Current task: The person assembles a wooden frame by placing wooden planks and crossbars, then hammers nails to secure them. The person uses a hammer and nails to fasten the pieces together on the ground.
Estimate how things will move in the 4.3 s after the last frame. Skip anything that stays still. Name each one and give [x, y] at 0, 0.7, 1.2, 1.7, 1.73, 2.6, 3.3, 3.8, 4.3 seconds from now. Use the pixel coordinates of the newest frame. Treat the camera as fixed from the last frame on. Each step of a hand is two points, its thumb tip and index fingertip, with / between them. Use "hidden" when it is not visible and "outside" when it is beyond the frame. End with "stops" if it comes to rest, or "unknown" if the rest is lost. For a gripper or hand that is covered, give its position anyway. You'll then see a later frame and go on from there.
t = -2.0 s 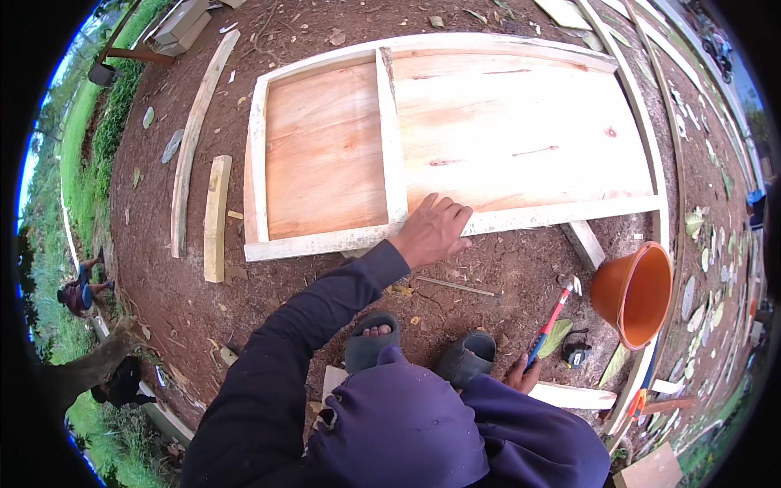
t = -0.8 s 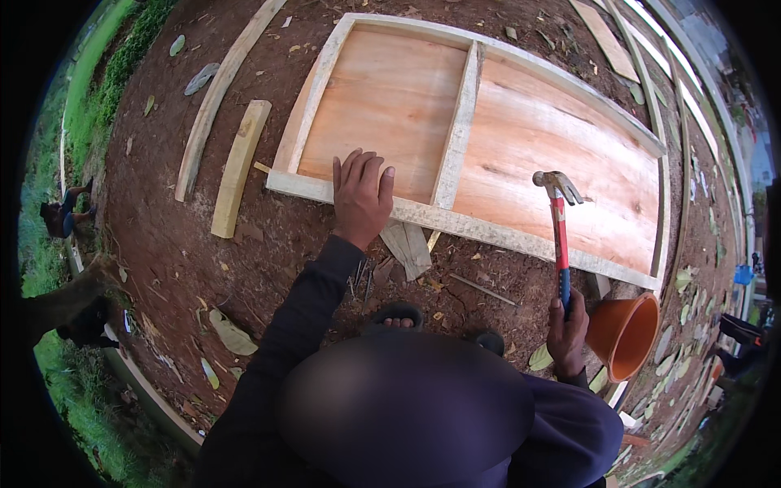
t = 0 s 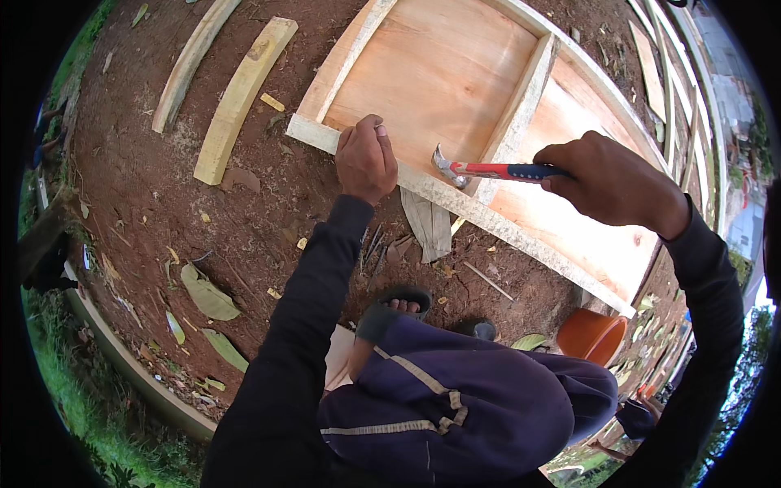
claw hammer with red and blue handle: [500, 171] [476, 122] [465, 120] [483, 159] [485, 160] [608, 89] [585, 67] [570, 78] [533, 267]
left hand: [384, 129]/[379, 119] [383, 131]/[375, 130] [385, 131]/[376, 127] [382, 131]/[372, 124] [383, 130]/[373, 123] [485, 183]/[456, 181] [486, 187]/[463, 181] [487, 186]/[461, 181] [495, 163]/[467, 160]
right hand: [549, 178]/[547, 167] [536, 147]/[534, 139] [529, 156]/[533, 144] [540, 207]/[545, 189] [543, 211]/[548, 195] [621, 132]/[616, 150] [586, 99]/[583, 115] [584, 114]/[583, 132] [533, 312]/[541, 303]

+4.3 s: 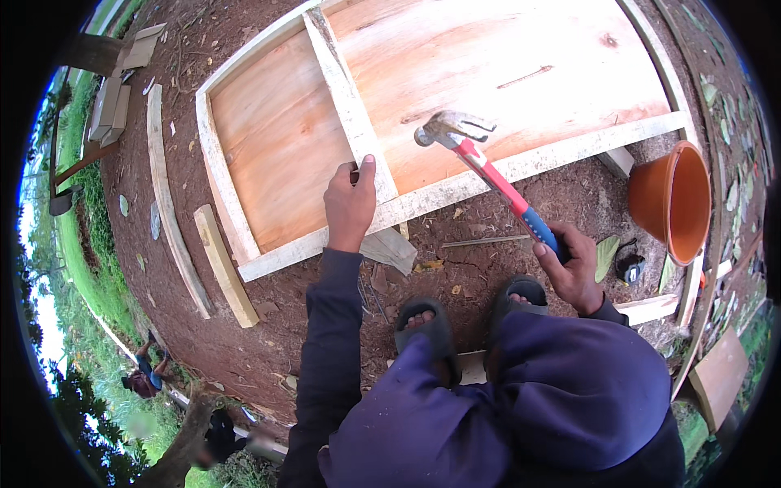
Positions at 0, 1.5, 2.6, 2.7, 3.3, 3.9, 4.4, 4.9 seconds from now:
claw hammer with red and blue handle: [510, 195] [512, 250] stops
short yellowish wooden block: [225, 267] [216, 266] [225, 272] [228, 266] [260, 313] stops
left hand: [369, 157]/[363, 172] [226, 253]/[214, 269] [237, 263]/[229, 281] [242, 260]/[232, 277] [241, 197]/[218, 200] [367, 150]/[320, 128] [363, 152]/[322, 110] [359, 151]/[320, 111]
right hand: [535, 248]/[542, 229] [609, 131]/[601, 132] [591, 153]/[588, 154] [594, 159]/[593, 160] [582, 145]/[577, 152] [505, 262]/[519, 239] [515, 264]/[530, 240] [617, 296]/[629, 317]

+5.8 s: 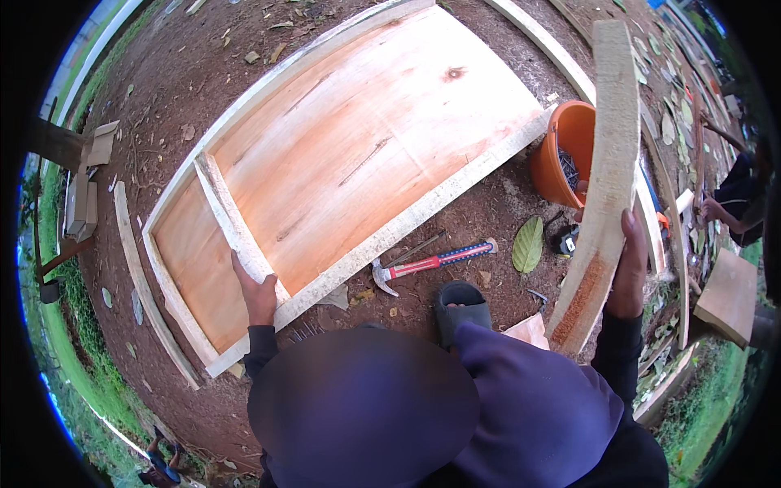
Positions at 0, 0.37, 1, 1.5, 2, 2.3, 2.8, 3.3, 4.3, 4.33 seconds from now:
pale wooden crossbar with a brown bark patch: [610, 189] [403, 131] [371, 120] [381, 121] [376, 120] [375, 119] [374, 122] [371, 131] [381, 146] [381, 149]
left hand: [271, 276]/[235, 248] [266, 282]/[229, 255] [269, 283]/[232, 256] [293, 256]/[256, 233] [422, 211]/[408, 206] [423, 210]/[413, 212] [425, 208]/[415, 217] [420, 208]/[410, 214] [412, 212]/[403, 218] [411, 213]/[403, 217]
right hand: [627, 210]/[603, 179] [400, 138]/[408, 120] [359, 124]/[373, 108] [359, 126]/[372, 99] [355, 125]/[348, 118] [362, 131]/[353, 127] [434, 178]/[431, 155] [432, 202]/[445, 192] stops

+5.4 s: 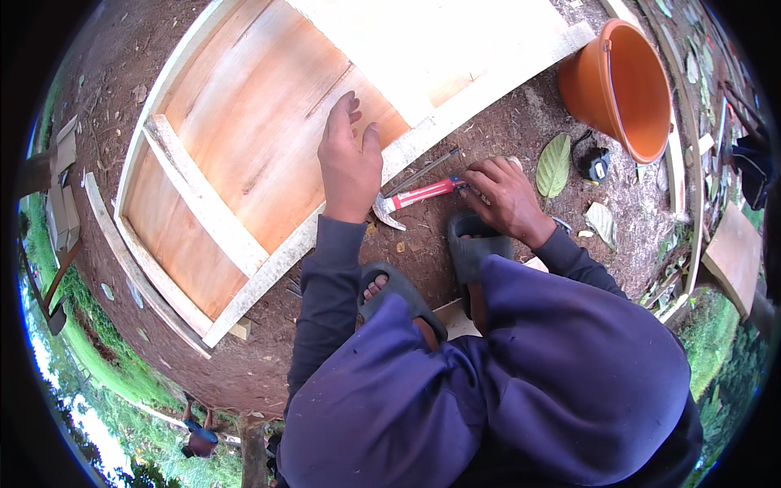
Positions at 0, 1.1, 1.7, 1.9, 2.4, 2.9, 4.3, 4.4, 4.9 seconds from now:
claw hammer with red and blue handle: [447, 185] [468, 196] [454, 199] [449, 196] [562, 255] [588, 332] [749, 334] hidden hidden
pale wooden crossbar with a brown bark patch: [364, 51] [141, 375] [216, 430] [212, 413] [229, 263] [544, 64] [610, 150] [607, 150] [622, 157]
right hand: [472, 195]/[465, 178] [488, 235]/[488, 229] [477, 235]/[476, 230] [478, 235]/[474, 223] [539, 284]/[541, 278] [557, 390]/[553, 387] [725, 397]/[724, 373] unknown

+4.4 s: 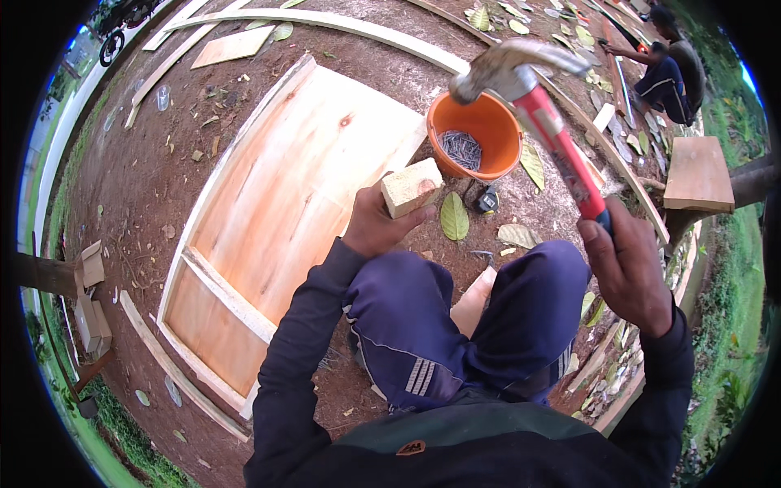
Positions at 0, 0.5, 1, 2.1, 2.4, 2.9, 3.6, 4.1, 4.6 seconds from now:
claw hammer with red and blue handle: [571, 161] [719, 136] [545, 198] [607, 137] [565, 157] [668, 100] [524, 207] [518, 206] [539, 207]
pale wooden crossbar with a brown bark patch: [411, 190] [423, 188] [423, 190] [431, 184] [438, 183] [436, 184] [425, 185] [428, 182] [433, 183]
left hand: [431, 212]/[421, 179] [436, 212]/[431, 179] [439, 212]/[429, 179] [442, 207]/[434, 172] stops
right hand: [592, 230]/[596, 228] [639, 198]/[628, 201] [577, 246]/[591, 243] [586, 216]/[600, 222] [597, 215]/[607, 221] [567, 224]/[587, 216] [556, 254]/[579, 245] [550, 257]/[574, 248] [572, 254]/[588, 255]

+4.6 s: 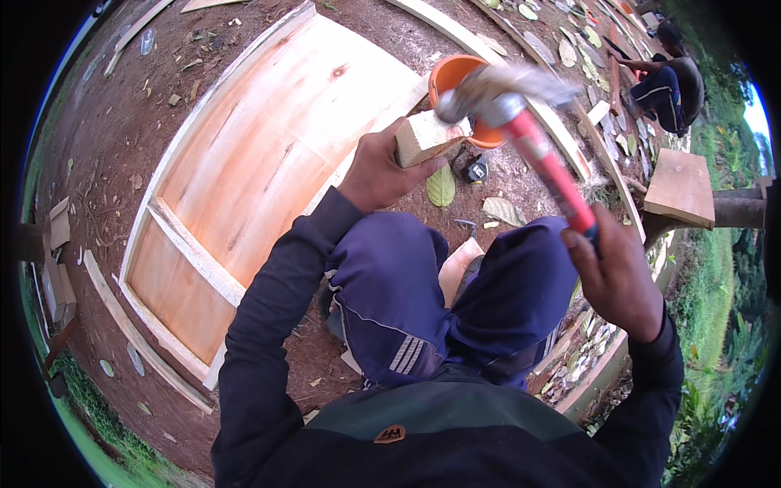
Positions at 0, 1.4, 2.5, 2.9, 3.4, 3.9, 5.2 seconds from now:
claw hammer with red and blue handle: [552, 174] [534, 175] [442, 217] [412, 226] [376, 197] stops
pale wooden crossbar with a brown bark patch: [430, 140] [422, 148] [436, 127] [261, 146] [268, 141] [272, 138] [265, 142]
left hand: [439, 164]/[432, 129] [437, 168]/[429, 135] [444, 172]/[446, 104] [301, 167]/[312, 158] [292, 166]/[302, 164] [289, 159]/[308, 147] [291, 145]/[291, 147]
right hand: [585, 225]/[595, 230] [561, 222]/[580, 219] [507, 194]/[521, 188] [471, 211]/[472, 197] [446, 207]/[439, 190] [335, 182]/[332, 169] [328, 188]/[330, 179]

